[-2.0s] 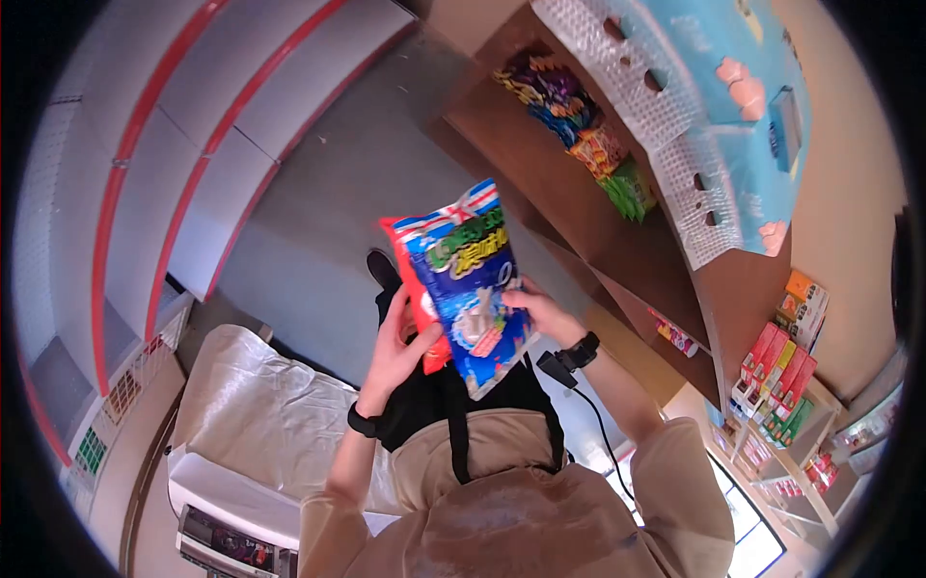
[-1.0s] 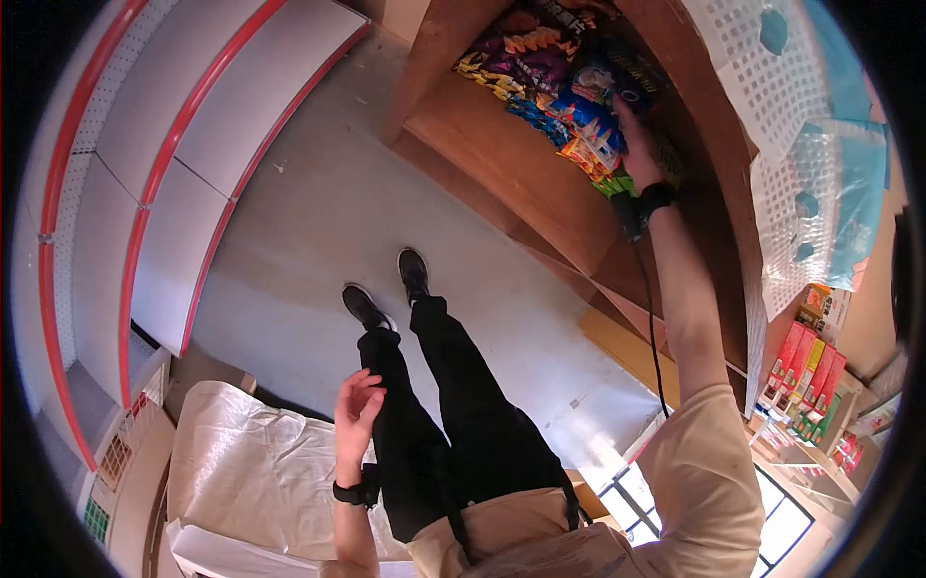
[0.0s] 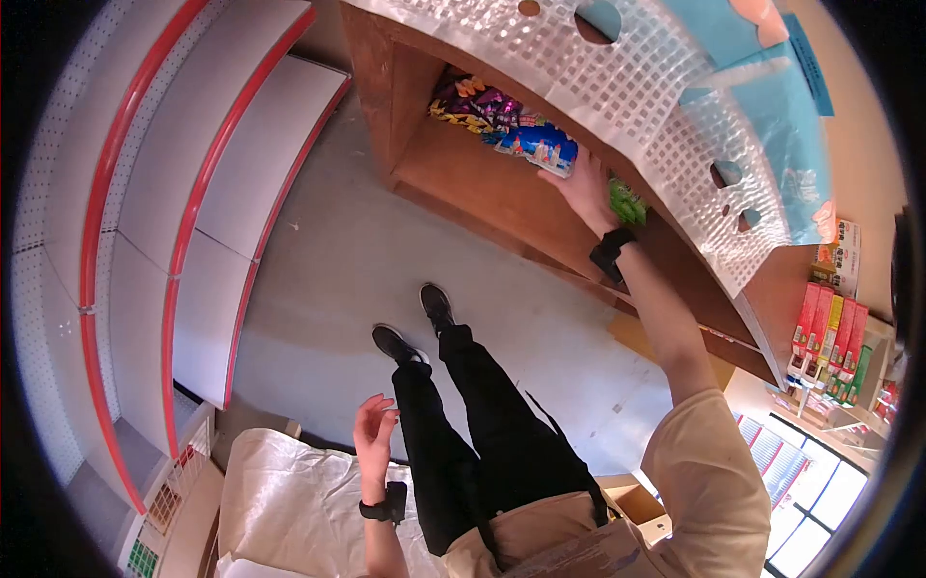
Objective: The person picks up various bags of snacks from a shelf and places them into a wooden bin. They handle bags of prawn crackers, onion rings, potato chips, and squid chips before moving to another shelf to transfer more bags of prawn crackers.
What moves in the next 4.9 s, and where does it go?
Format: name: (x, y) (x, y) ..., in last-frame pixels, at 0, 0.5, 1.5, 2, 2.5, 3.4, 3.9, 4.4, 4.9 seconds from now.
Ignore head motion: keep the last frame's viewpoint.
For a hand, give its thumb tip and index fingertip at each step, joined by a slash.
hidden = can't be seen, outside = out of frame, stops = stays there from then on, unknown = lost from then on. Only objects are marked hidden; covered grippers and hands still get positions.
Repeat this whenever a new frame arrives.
purple and white squid chips bag: hidden hidden hidden hidden hidden hidden hidden (68, 447) (108, 501)
left hand: (391, 413)/(382, 397) (382, 424)/(373, 411) (212, 477)/(215, 459) (147, 491)/(148, 479) (181, 516)/(183, 507) (87, 474)/(80, 453) unknown
right hand: (543, 167)/(564, 144) (542, 179)/(561, 151) (241, 415)/(228, 364) unknown

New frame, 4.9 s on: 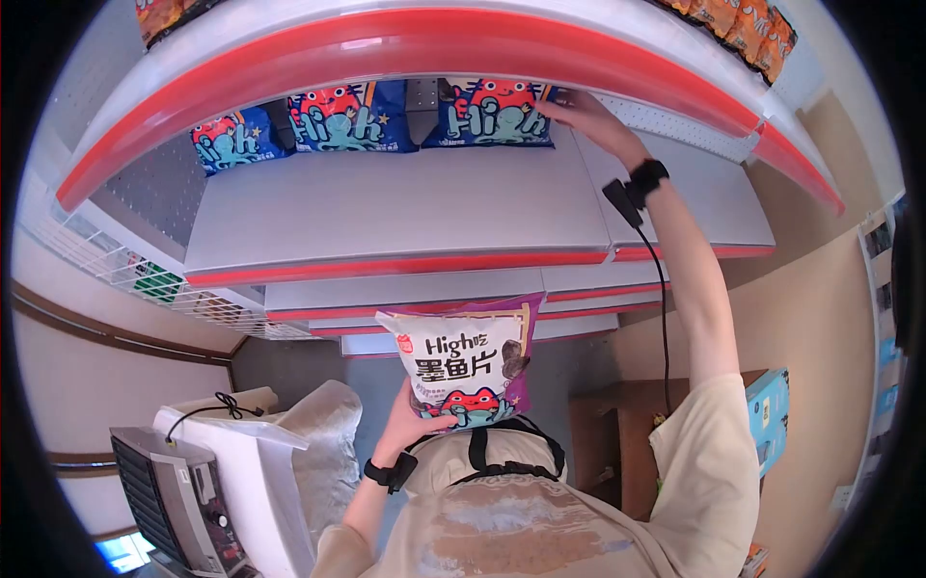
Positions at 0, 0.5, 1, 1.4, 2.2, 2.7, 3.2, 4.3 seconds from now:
purple and white squid chips bag: (464, 363) (408, 363) (485, 374) (515, 394) (492, 401) (474, 396) (479, 395) (491, 394)
blue and white squid chips bag: (492, 111) (510, 131) (672, 203) (694, 404) (653, 464) (674, 436) (693, 440) (689, 427)
left hand: (459, 420)/(435, 370) (409, 421)/(388, 378) (457, 422)/(459, 380) (492, 436)/(489, 399) (477, 436)/(470, 407) (454, 423)/(454, 397) (458, 425)/(457, 400) (467, 426)/(469, 399)
right hand: (538, 110)/(543, 93) (533, 102)/(534, 91) (699, 205)/(678, 203) (694, 425)/(690, 406) (650, 490)/(640, 481) (679, 461)/(668, 449) (699, 458)/(683, 449) (678, 446)/(671, 442)

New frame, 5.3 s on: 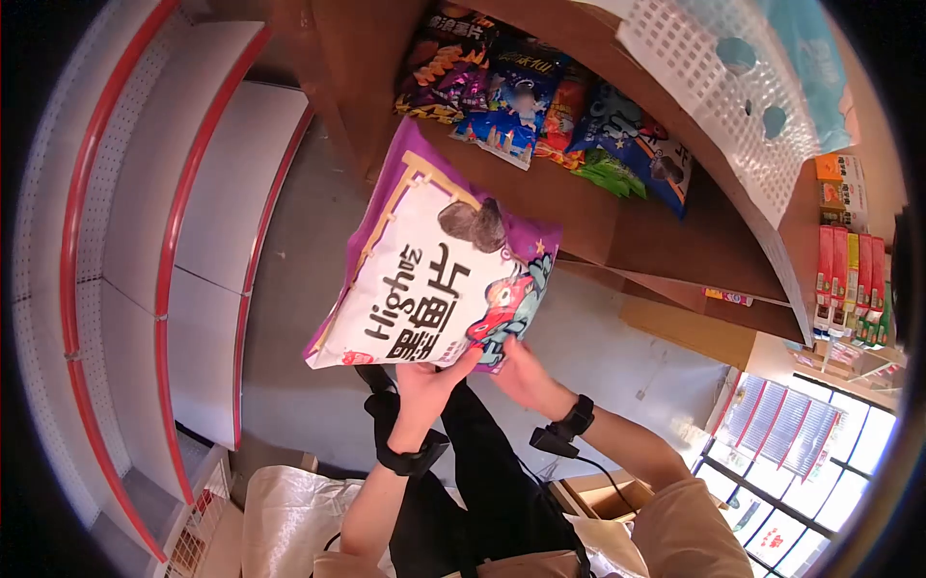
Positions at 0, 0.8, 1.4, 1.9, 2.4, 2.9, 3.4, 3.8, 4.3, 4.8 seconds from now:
purple and white squid chips bag: (437, 267) (538, 63) (551, 53) (550, 56) (549, 59) (545, 62) (542, 60) (519, 101) stops
left hand: (478, 354)/(457, 321) (420, 403)/(397, 369) (407, 418)/(392, 394) (392, 424)/(378, 402) (396, 423)/(384, 402) (396, 423)/(384, 402) (395, 424)/(382, 403) (383, 428)/(370, 407) (306, 521)/(295, 505) (207, 568)/(203, 558)
right hand: (510, 332)/(479, 314) (592, 105)/(574, 96) (570, 80)/(552, 73) (566, 70)/(530, 83) (559, 87)/(522, 106) (508, 76)/(559, 48) (510, 77)/(571, 52) (555, 123)/(590, 106) (494, 377)/(497, 360) unknown

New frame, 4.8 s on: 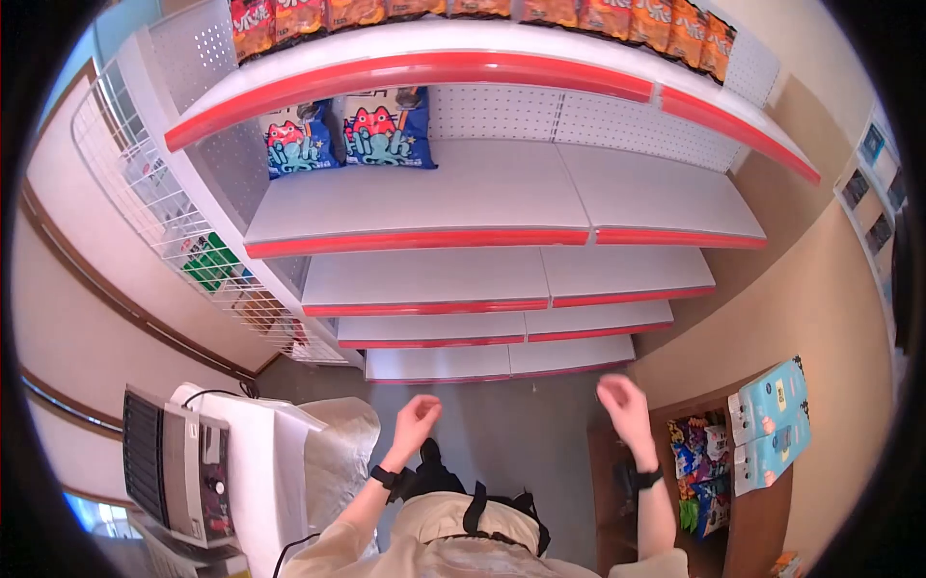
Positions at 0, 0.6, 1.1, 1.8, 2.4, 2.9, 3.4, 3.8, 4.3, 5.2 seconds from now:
blue and beige squid chips bag: (385, 129) (385, 129) (381, 135) (461, 194) (450, 307) (366, 330) (349, 339) (350, 339) (379, 355) (505, 408)
blue and beige squid chips bag: (298, 140) (298, 140) (298, 140) (298, 140) (298, 140) (298, 140) (293, 149) (289, 146) (362, 161) (624, 503)
left hand: (439, 409)/(438, 403) (364, 394)/(364, 389) (367, 400)/(366, 396) (379, 343)/(379, 331) (442, 367)/(432, 328) (358, 370)/(353, 344) (338, 377)/(334, 351) (336, 376)/(335, 353) (361, 395)/(358, 369) (478, 449)/(485, 419)
right hand: (601, 391)/(603, 382) (407, 135)/(442, 122) (388, 117)/(401, 107) (497, 184)/(500, 192) (491, 316)/(494, 290) (362, 142)/(382, 131) (298, 141)/(311, 117) (295, 135)/(313, 115) (377, 161)/(394, 159) (621, 529)/(620, 517)

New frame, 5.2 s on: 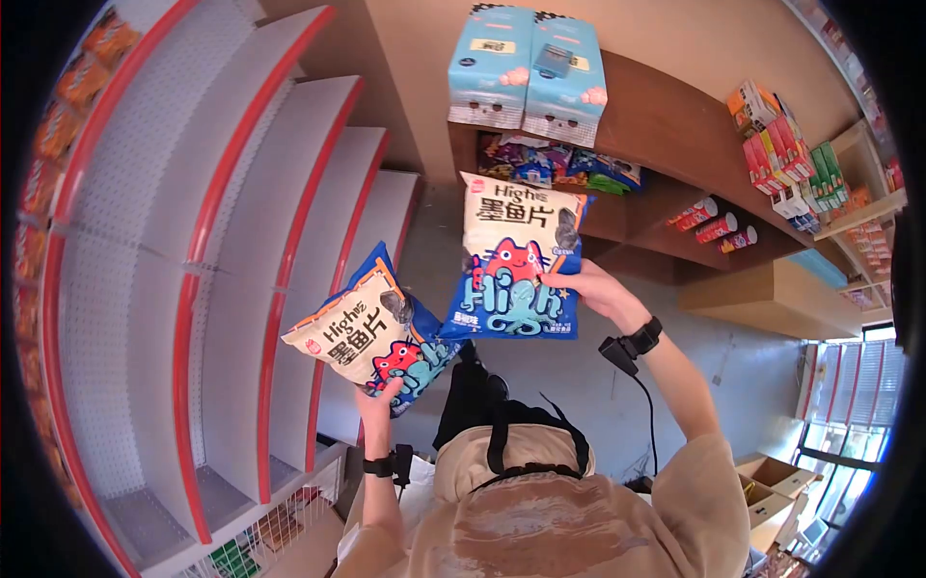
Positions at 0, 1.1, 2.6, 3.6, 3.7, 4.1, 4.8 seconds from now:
blue and white squid chips bag: (608, 168) (608, 168) (608, 168) (523, 236) (520, 232) (522, 227) (516, 237)
blue and beige squid chips bag: (370, 337) (325, 385) (323, 381) (443, 307) (445, 306) (441, 303) (452, 299)
blue and beige squid chips bag: (518, 260) (342, 191) (321, 169) (329, 177) stops
left hand: (399, 382)/(374, 361) (332, 418)/(326, 401) (330, 413)/(322, 397) (430, 339)/(420, 309) (433, 338)/(422, 307) (427, 334)/(419, 302) (437, 328)/(425, 291)
right hand: (544, 279)/(535, 269) (331, 211)/(333, 198) (301, 175)/(289, 165) (286, 220)/(305, 231) (292, 218)/(312, 228) (408, 255)/(420, 227) (461, 261)/(465, 232)

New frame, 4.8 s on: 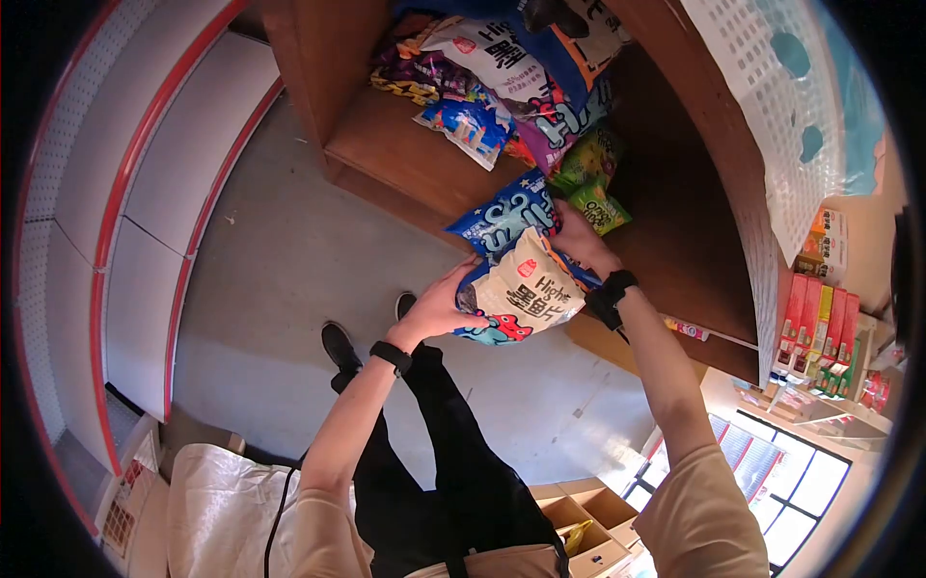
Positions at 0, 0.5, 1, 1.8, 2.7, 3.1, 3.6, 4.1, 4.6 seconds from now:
blue and white squid chips bag: (518, 221) (524, 223) (526, 225) (536, 224) (580, 244) (610, 223) (602, 185) (602, 196) (602, 196)
blue and beige squid chips bag: (522, 290) (519, 294) (520, 297) (511, 297) (504, 296) (500, 297) (500, 301) (520, 275) (473, 279)
green onion rings bag: (599, 208) (599, 208) (599, 208) (599, 208) (599, 208) (599, 208) (599, 208) (599, 208) (571, 245)
left hand: (487, 323)/(475, 260) (485, 323)/(474, 263) (481, 326)/(474, 269) (473, 327)/(468, 272) (466, 331)/(458, 277) (459, 329)/(451, 278) (466, 334)/(455, 293) (498, 309)/(488, 277) (455, 316)/(442, 279)
right hand: (533, 240)/(546, 206) (534, 248)/(540, 217) (533, 246)/(549, 210) (544, 243)/(556, 211) (590, 247)/(610, 237) (629, 215)/(649, 213) (611, 169)/(634, 166) (618, 213)/(633, 205) (555, 256)/(536, 258)

